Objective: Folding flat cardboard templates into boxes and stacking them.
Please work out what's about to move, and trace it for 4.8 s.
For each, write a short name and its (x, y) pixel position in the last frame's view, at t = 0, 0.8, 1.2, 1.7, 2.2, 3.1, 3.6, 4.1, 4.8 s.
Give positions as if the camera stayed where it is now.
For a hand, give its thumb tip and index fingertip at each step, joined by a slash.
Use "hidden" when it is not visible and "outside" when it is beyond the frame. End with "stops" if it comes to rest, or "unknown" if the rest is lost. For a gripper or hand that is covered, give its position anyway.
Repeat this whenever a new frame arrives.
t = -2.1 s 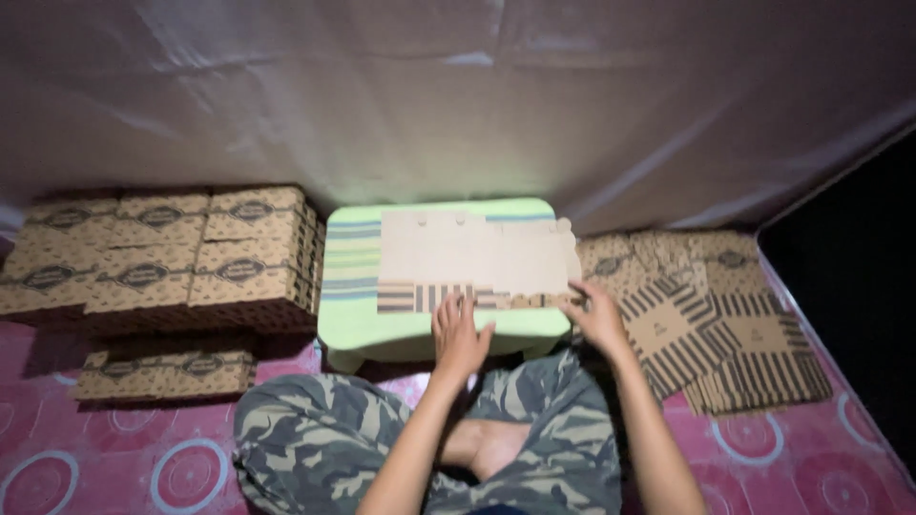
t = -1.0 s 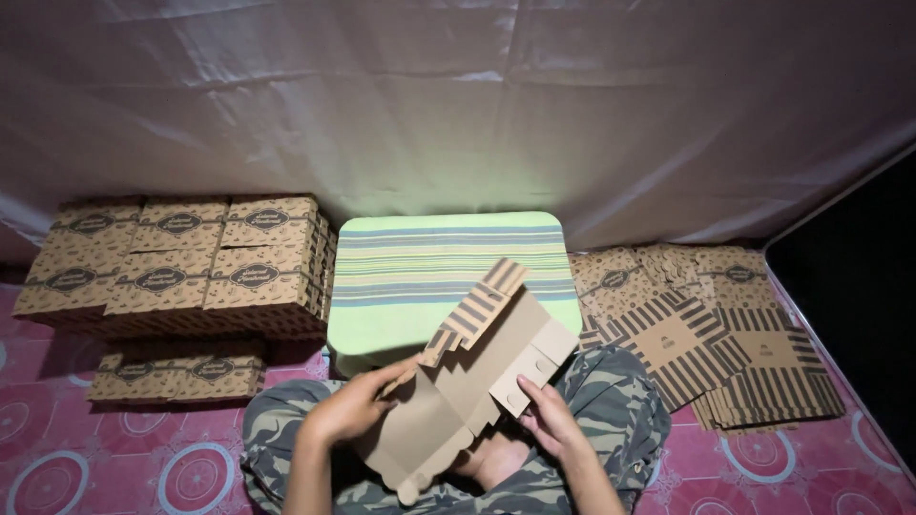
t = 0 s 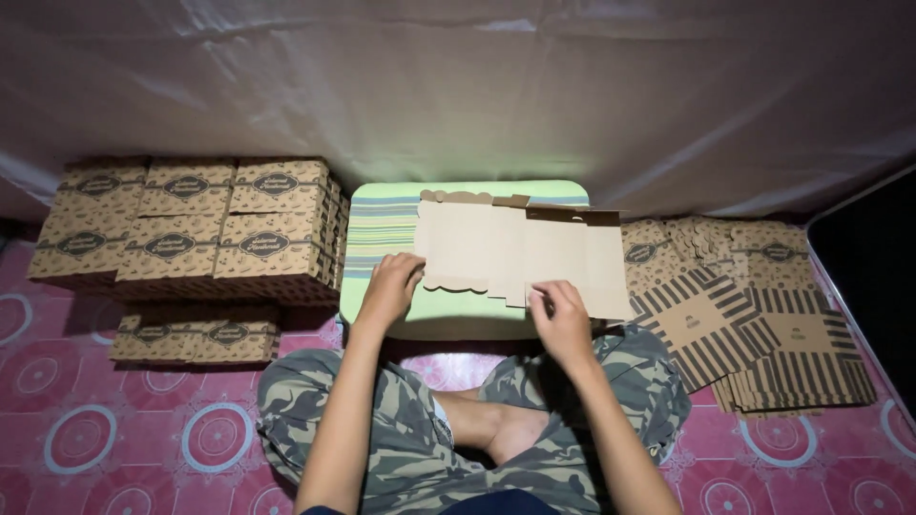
left hand: (421, 278)/(428, 264) (432, 298)/(425, 287) (439, 290)/(422, 285) (454, 307)/(467, 289) (507, 300)/(502, 286) (496, 286)/(496, 271) (510, 314)/(508, 287) (529, 286)/(519, 266) (527, 282)/(521, 268)
right hand: (532, 295)/(532, 288) (476, 288)/(477, 273) (448, 293)/(461, 257) (504, 315)/(505, 270) (526, 324)/(519, 275) (519, 290)/(528, 249) (564, 338)/(563, 279) (535, 290)/(557, 236) (593, 290)/(616, 254)

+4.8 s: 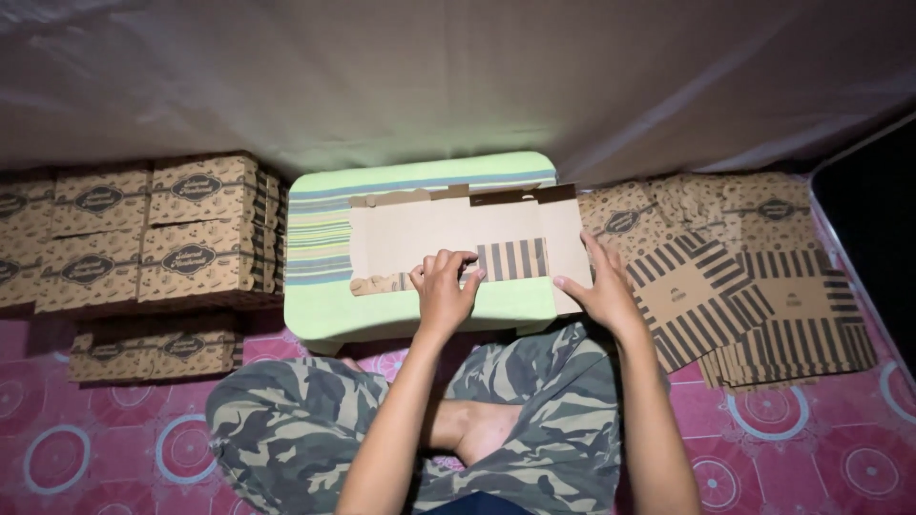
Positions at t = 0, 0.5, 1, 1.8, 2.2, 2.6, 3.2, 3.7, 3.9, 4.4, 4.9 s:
brown printed cardboard box template: (469, 237) (463, 246) (457, 269) (438, 285) (440, 292) (446, 288) (440, 291) (439, 278) (437, 277) (452, 267) (451, 267)
left hand: (483, 275)/(475, 261) (479, 299)/(469, 269) (440, 351)/(439, 334) (397, 362)/(392, 320) (385, 335)/(376, 315) (383, 389)/(368, 374) (423, 388)/(408, 364) (404, 348)/(389, 335) (404, 348)/(391, 338) (417, 368)/(409, 337) (420, 368)/(388, 327)
right hand: (555, 280)/(582, 235) (568, 286)/(590, 263) (545, 361)/(536, 336) (449, 424)/(449, 402) (511, 369)/(534, 336) (494, 389)/(525, 368) (512, 350)/(514, 352) (495, 314)/(502, 315) (482, 326)/(487, 328) (419, 377)/(416, 360) (423, 379)/(418, 364)

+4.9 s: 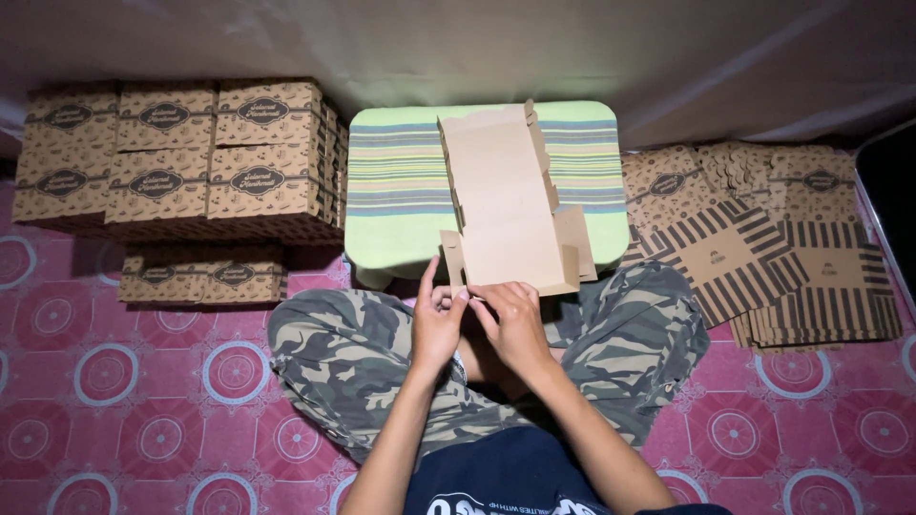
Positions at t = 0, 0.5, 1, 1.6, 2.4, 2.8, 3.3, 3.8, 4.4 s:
left hand: (465, 298)/(435, 258) (462, 293)/(456, 284) (467, 296)/(463, 287) (466, 300)/(457, 281) (469, 275)/(467, 264) (544, 279)/(537, 260) (537, 282)/(540, 260) stops
right hand: (472, 305)/(468, 291) (471, 306)/(469, 295) (481, 300)/(475, 295) (476, 301)/(473, 294) (556, 277)/(563, 267) (553, 266)/(548, 267) (543, 265)/(542, 267) stops

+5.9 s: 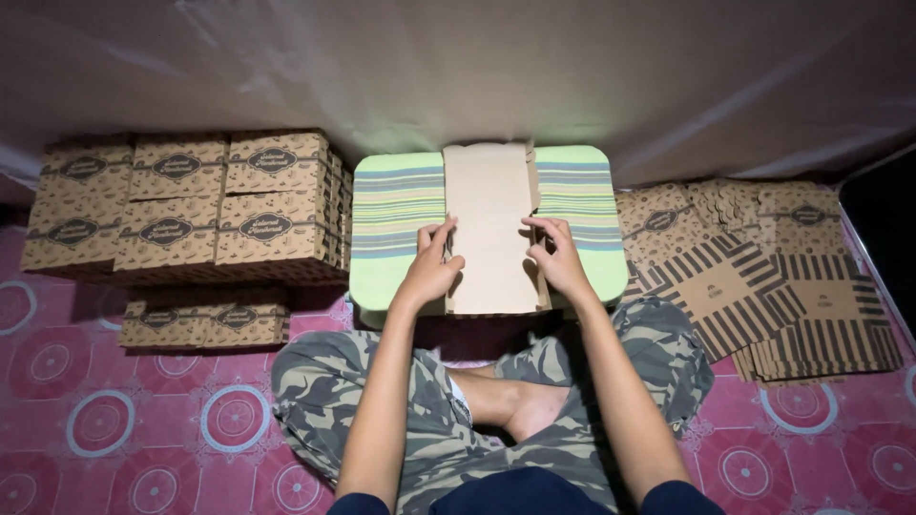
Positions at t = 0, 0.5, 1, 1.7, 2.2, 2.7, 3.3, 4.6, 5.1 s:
brown printed cardboard box template: (492, 232) (495, 234) (497, 245) (491, 247) (481, 251) (489, 247) (498, 249) (520, 252) (517, 254)
left hand: (461, 264)/(454, 220) (465, 257)/(456, 203) (484, 247)/(485, 232) (459, 242)/(453, 238) (437, 264)/(444, 236) (437, 267)/(432, 227) (450, 264)/(436, 233) (472, 271)/(463, 249) (482, 279)/(462, 259)
right hand: (528, 253)/(521, 219) (528, 245)/(534, 209) (532, 240)/(528, 229) (529, 240)/(525, 231) (513, 241)/(518, 239) (451, 257)/(448, 256) (465, 262)/(459, 259) (478, 276)/(477, 265) (483, 270)/(482, 268)

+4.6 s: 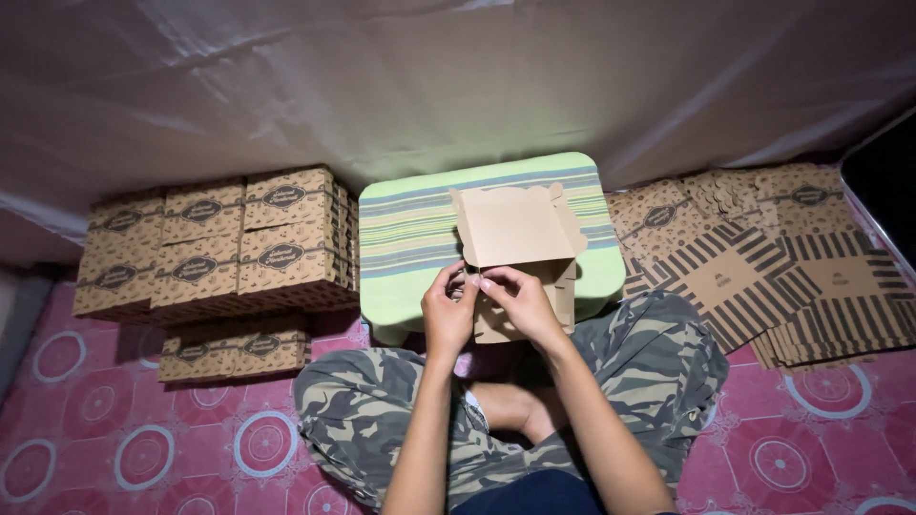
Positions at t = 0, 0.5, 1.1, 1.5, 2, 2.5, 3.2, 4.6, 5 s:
left hand: (475, 281)/(466, 262) (484, 287)/(465, 271) (460, 276)/(461, 269) (524, 261)/(509, 252) (548, 273)/(549, 261) (553, 280)/(556, 269) (556, 284)/(555, 280) (466, 251)/(447, 240) (470, 250)/(471, 233)
right hand: (482, 286)/(481, 276) (487, 281)/(486, 280) (512, 281)/(498, 271) (558, 287)/(564, 266) (558, 271)/(567, 259) (558, 268)/(567, 261) (561, 262)/(571, 257) (558, 246)/(574, 230) (547, 239)/(549, 224)

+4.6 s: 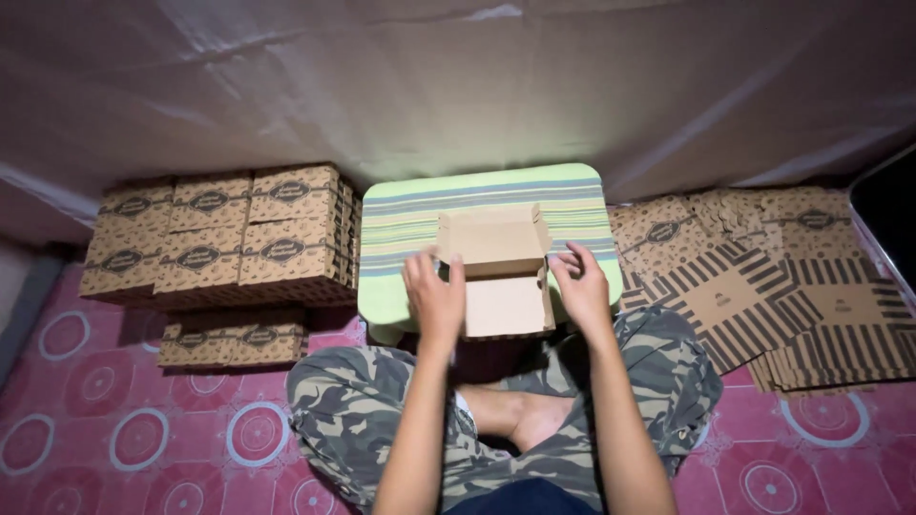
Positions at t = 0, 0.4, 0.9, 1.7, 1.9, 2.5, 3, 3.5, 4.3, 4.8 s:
brown printed cardboard box template: (498, 272) (501, 271) (500, 304) (508, 344) (508, 340) (530, 339) (532, 352) (518, 334) (524, 336) (523, 342)
left hand: (457, 260)/(440, 249) (461, 260)/(463, 244) (445, 281)/(439, 262) (447, 302)/(459, 265) (445, 308)/(459, 265) (493, 316)/(517, 282) (494, 300)/(494, 284) (501, 304)/(489, 284) (496, 302)/(483, 284) (497, 306)/(493, 290)
right hand: (550, 259)/(568, 243) (539, 252)/(542, 237) (563, 276)/(567, 254) (574, 281)/(572, 252) (576, 282)/(572, 253) (506, 300)/(510, 288) (512, 303)/(514, 298) (506, 304)/(507, 295) (496, 310)/(498, 303) (497, 309)/(502, 301)

